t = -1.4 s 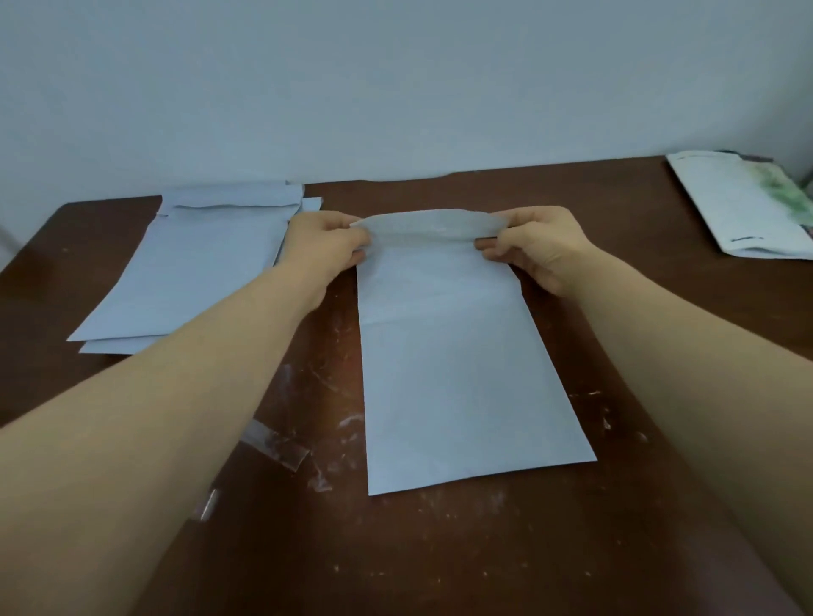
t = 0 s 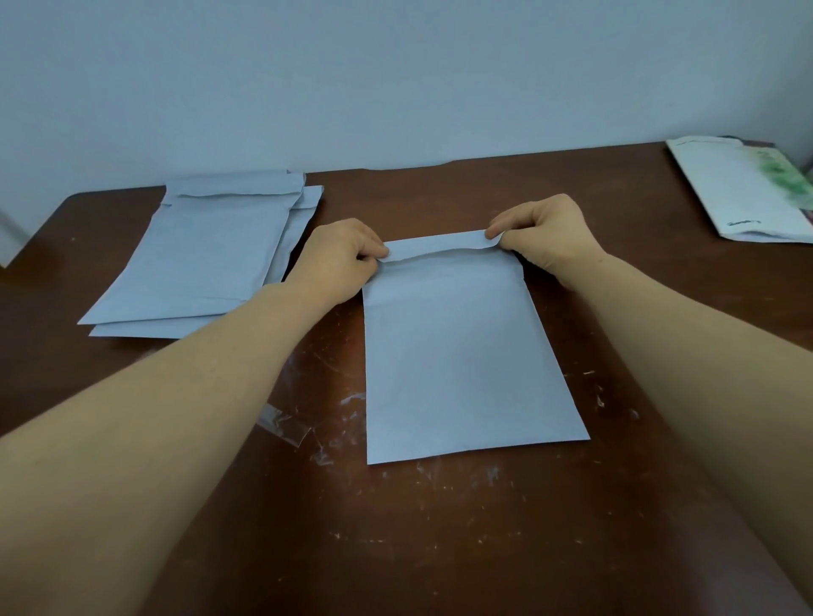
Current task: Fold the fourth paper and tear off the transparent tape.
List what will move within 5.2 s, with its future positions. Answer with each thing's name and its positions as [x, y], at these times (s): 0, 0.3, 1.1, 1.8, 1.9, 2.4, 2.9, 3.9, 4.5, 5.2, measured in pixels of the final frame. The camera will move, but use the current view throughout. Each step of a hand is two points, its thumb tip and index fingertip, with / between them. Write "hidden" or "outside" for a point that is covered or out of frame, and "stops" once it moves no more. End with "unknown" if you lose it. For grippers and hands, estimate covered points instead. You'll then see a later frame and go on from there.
white paper envelope: [460, 345] [458, 344] [459, 340] [455, 338] [455, 338] [457, 338] [453, 334] [455, 339] [456, 337] [475, 294]
left hand: [366, 255]/[383, 244] [361, 256]/[384, 249] [444, 293]/[400, 264] [466, 275]/[433, 277] [475, 276]/[440, 272] [496, 268]/[470, 277] [510, 278]/[501, 241] [424, 292]/[415, 262] [387, 284]/[367, 271] [428, 288]/[363, 287]
right hand: [508, 240]/[486, 235] [521, 244]/[488, 231] [523, 250]/[488, 236] [523, 249]/[488, 235] [524, 249]/[489, 235] [527, 253]/[491, 236] [542, 245]/[508, 217] [453, 278]/[449, 273] [525, 247]/[529, 278] [531, 254]/[531, 209]

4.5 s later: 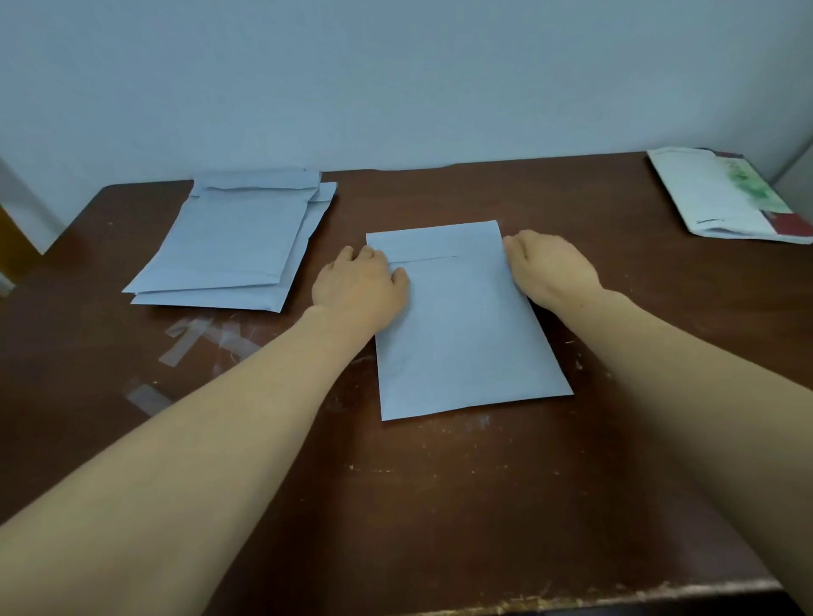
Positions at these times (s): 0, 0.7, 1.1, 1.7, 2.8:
white paper envelope: [455, 315] [472, 270] [298, 205] [220, 222] [426, 206]
stack of white envelopes: [238, 241] [238, 241] [238, 241] [238, 241] [470, 277]
left hand: [395, 266]/[377, 256] [433, 259]/[375, 264] [242, 226]/[237, 198] [155, 232]/[102, 219] [395, 243]/[393, 233]
right hand: [517, 236]/[521, 265] [521, 236]/[521, 200] [379, 234]/[375, 200] [272, 220]/[299, 193] [497, 239]/[496, 229]

